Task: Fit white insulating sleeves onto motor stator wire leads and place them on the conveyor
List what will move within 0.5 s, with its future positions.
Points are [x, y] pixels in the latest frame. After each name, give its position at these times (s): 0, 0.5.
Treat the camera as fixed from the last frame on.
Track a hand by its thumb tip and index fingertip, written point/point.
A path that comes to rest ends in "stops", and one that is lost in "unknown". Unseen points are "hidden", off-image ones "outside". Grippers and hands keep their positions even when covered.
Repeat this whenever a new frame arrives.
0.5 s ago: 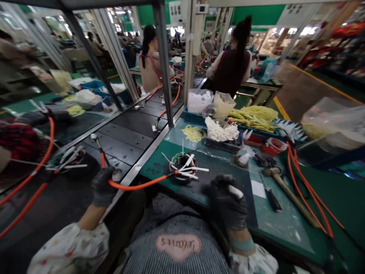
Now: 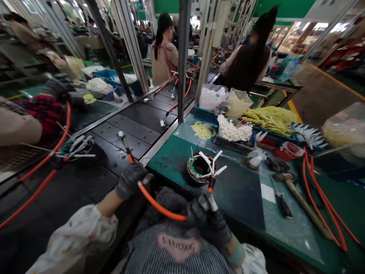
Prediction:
left hand: [151, 177]/[147, 181] [187, 198]/[188, 195]

